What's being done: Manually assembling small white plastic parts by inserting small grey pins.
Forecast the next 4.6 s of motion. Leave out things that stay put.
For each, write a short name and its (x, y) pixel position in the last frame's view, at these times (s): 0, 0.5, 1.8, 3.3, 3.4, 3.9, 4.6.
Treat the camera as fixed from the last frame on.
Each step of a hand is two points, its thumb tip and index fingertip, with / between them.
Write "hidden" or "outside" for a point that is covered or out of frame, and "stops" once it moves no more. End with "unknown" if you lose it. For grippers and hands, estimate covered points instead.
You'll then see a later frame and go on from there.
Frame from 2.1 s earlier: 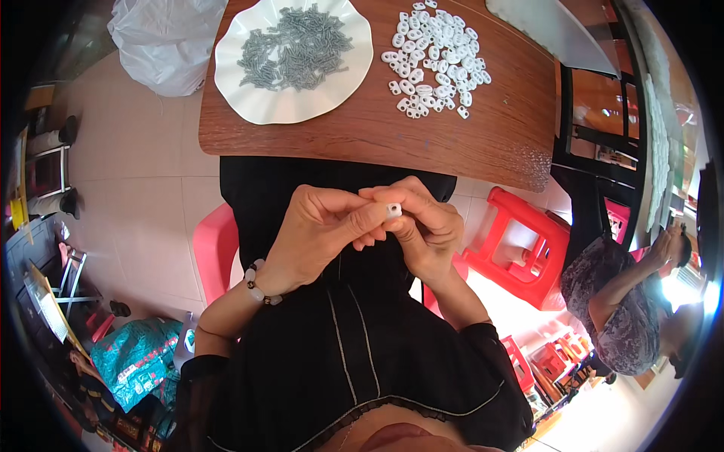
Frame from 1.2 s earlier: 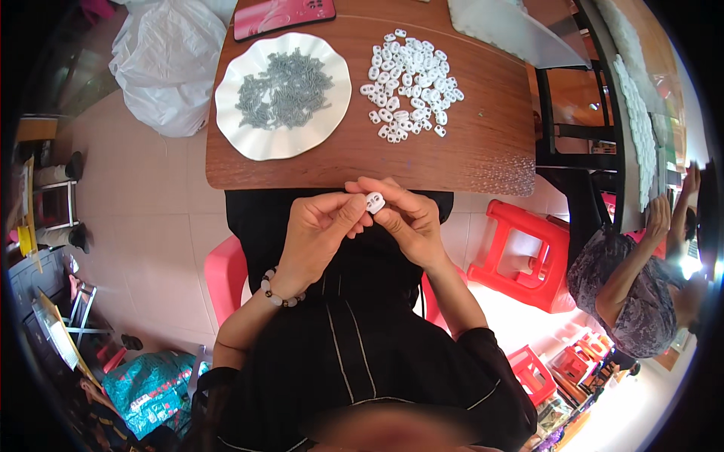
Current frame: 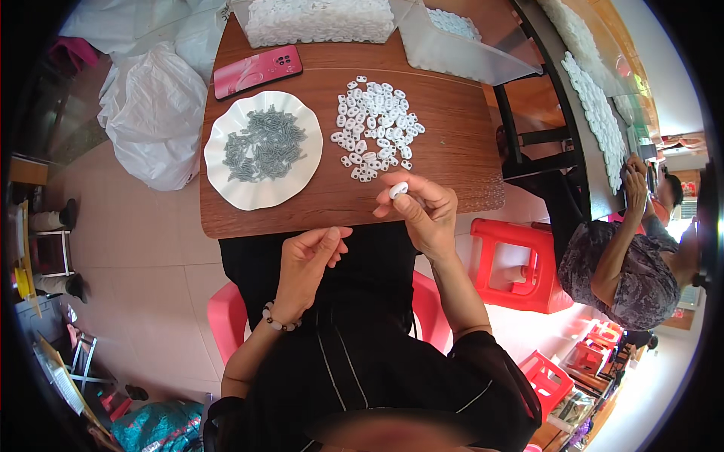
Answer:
white two-hole plastic cord lock: (398, 190) (490, 27) hidden hidden hidden hidden hidden
small white plastic insert: hidden hidden (354, 186) (357, 214) (358, 214) (352, 218) (351, 202)
left hand: (336, 232)/(349, 233) (335, 242)/(347, 244) (348, 194)/(356, 186) (313, 215)/(314, 208) (295, 205)/(294, 194) (260, 176)/(257, 167) (296, 151)/(292, 149)
right hand: (398, 198)/(386, 177) (492, 26)/(497, 14) (367, 191)/(355, 175) (360, 214)/(360, 205) (362, 215)/(361, 206) (355, 221)/(351, 214) (353, 203)/(349, 198)

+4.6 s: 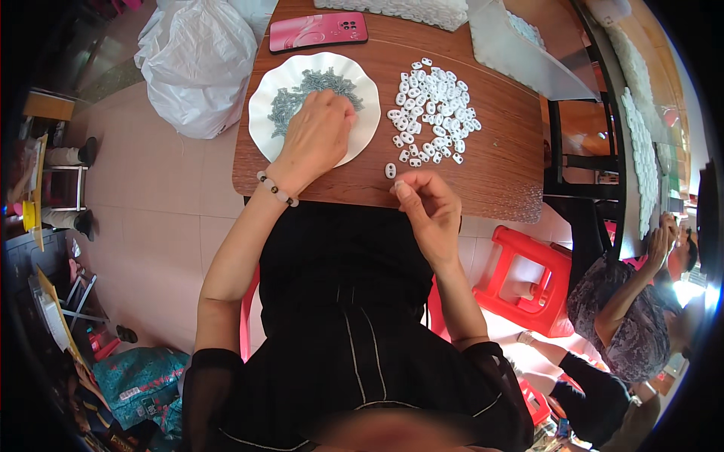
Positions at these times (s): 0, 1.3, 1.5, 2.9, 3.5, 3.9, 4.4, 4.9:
left hand: (349, 120)/(345, 117) (316, 125)/(320, 130) (307, 119)/(314, 125) (370, 172)/(373, 179) (339, 162)/(346, 164) (348, 163)/(356, 162) (350, 170)/(354, 171) (379, 187)/(383, 190)
right hand: (401, 185)/(397, 180) (335, 132)/(335, 132) (343, 124)/(344, 122) (396, 196)/(404, 194) (378, 185)/(382, 181) (384, 184)/(389, 180) (386, 193)/(391, 192) (402, 200)/(398, 183)

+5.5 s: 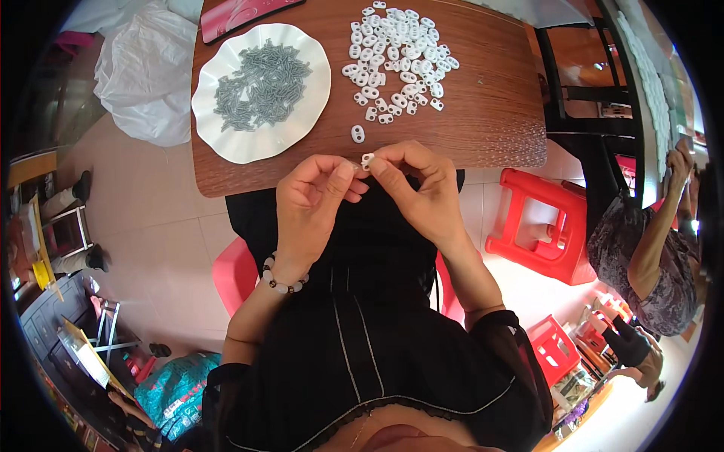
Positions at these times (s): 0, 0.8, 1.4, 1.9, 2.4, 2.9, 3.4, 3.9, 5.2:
small white plastic insert: (368, 162) (361, 173) (355, 176) (359, 173) (358, 171) (355, 174) (352, 176) (356, 168) (357, 172)
small grey metal spring pin: (358, 166) (353, 176) (353, 178) (352, 179) (350, 176) (348, 178) (346, 181) (347, 173) (351, 176)
left hand: (347, 168)/(355, 168) (347, 178)/(351, 173) (348, 179)/(347, 177) (343, 177)/(351, 177) (338, 178)/(348, 176) (338, 180)/(346, 179) (339, 182)/(345, 182) (333, 175)/(345, 176) (340, 173)/(349, 171)
right hand: (375, 167)/(375, 166) (372, 177)/(374, 176) (367, 180)/(372, 180) (369, 177)/(370, 178) (367, 176)/(371, 176) (364, 177)/(366, 177) (363, 178)/(365, 180) (364, 172)/(366, 174) (365, 175)/(366, 182)

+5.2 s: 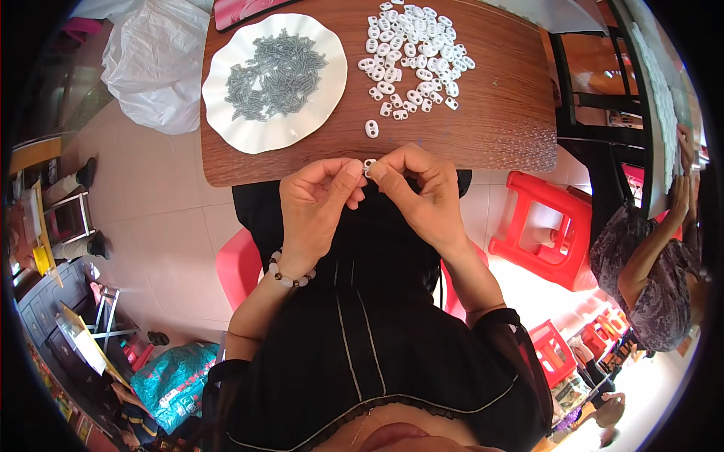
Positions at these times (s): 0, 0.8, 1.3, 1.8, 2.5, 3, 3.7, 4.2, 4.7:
small white plastic insert: (370, 167) (376, 164) (372, 172) (371, 173) (384, 161) (408, 160) (397, 164) (421, 157) (456, 157)
small grey metal spring pin: (363, 171) (365, 166) (364, 173) (364, 174) (371, 160) (396, 158) (389, 163) (409, 155) (447, 154)
left hand: (353, 168)/(362, 166) (348, 172)/(362, 166) (354, 173)/(364, 172) (355, 170)/(364, 171) (346, 166)/(361, 159) (377, 168)/(383, 161) (382, 160)/(389, 165) (369, 145)/(374, 135) (416, 102)/(411, 82)
right hand: (378, 170)/(378, 177) (385, 166)/(384, 180) (378, 175)/(380, 184) (377, 177)/(380, 182) (391, 164)/(389, 172) (415, 164)/(411, 168) (404, 168)/(403, 173) (426, 164)/(423, 170) (462, 163)/(458, 168)

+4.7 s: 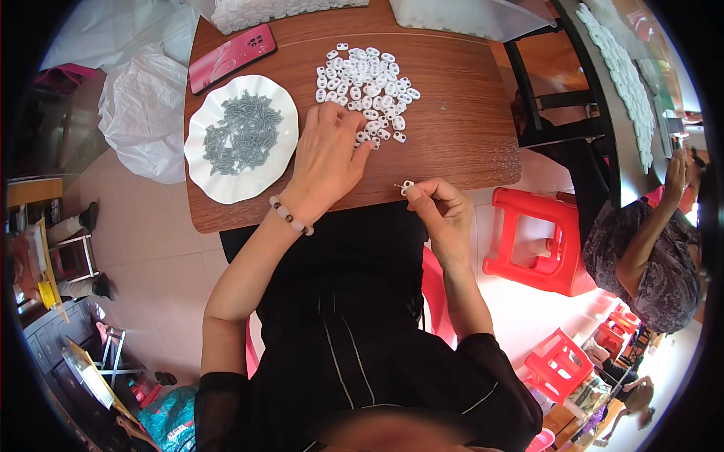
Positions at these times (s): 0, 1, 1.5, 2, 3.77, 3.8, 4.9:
small white plastic insert: (407, 188) (394, 165) (368, 185) (366, 185) (367, 226) (368, 226) (366, 240)
small grey metal spring pin: (398, 185) (382, 163) (357, 183) (358, 185) hidden hidden hidden
white oval plastic housing: hidden (354, 148) (346, 177) (348, 181) (360, 223) (360, 223) (361, 240)
left hand: (367, 141)/(360, 123) (344, 148)/(354, 143) (335, 178)/(348, 169) (335, 182)/(347, 174) (348, 221)/(359, 223) (348, 221)/(359, 224) (352, 237)/(357, 246)
right hand: (413, 192)/(411, 197) (401, 168)/(393, 171) (373, 183)/(373, 195) (373, 186)/(371, 197) (363, 251)/(348, 210) (363, 251)/(348, 210) (353, 266)/(343, 224)

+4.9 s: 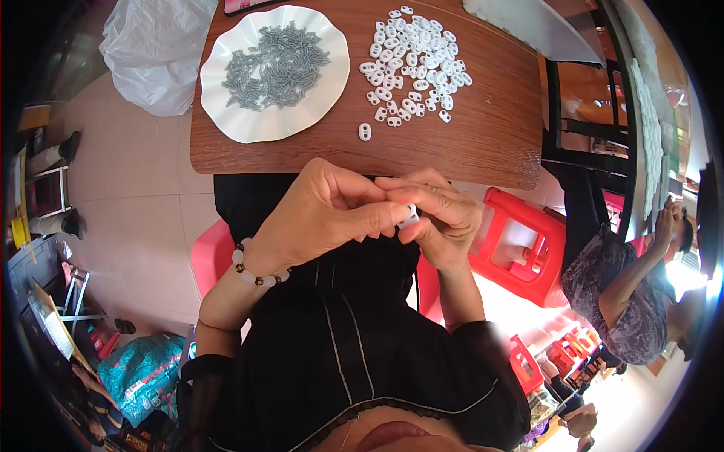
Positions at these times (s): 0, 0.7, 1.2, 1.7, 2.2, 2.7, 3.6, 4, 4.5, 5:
white oval plastic housing: (407, 215) (408, 219) (409, 204) (397, 180) (397, 172) (390, 165) hidden hidden hidden hidden
left hand: (400, 210)/(397, 220) (403, 214)/(402, 226) (400, 202)/(405, 212) (384, 177)/(393, 182) (384, 171)/(393, 176) unknown
right hand: (395, 241)/(390, 192) (395, 239)/(390, 196) (400, 214)/(389, 185) (403, 199)/(385, 152) (397, 184)/(385, 148) (389, 174)/(379, 149) (538, 13)/(537, 9) (456, 105)/(462, 101) (448, 107)/(451, 101) (456, 105)/(464, 100)

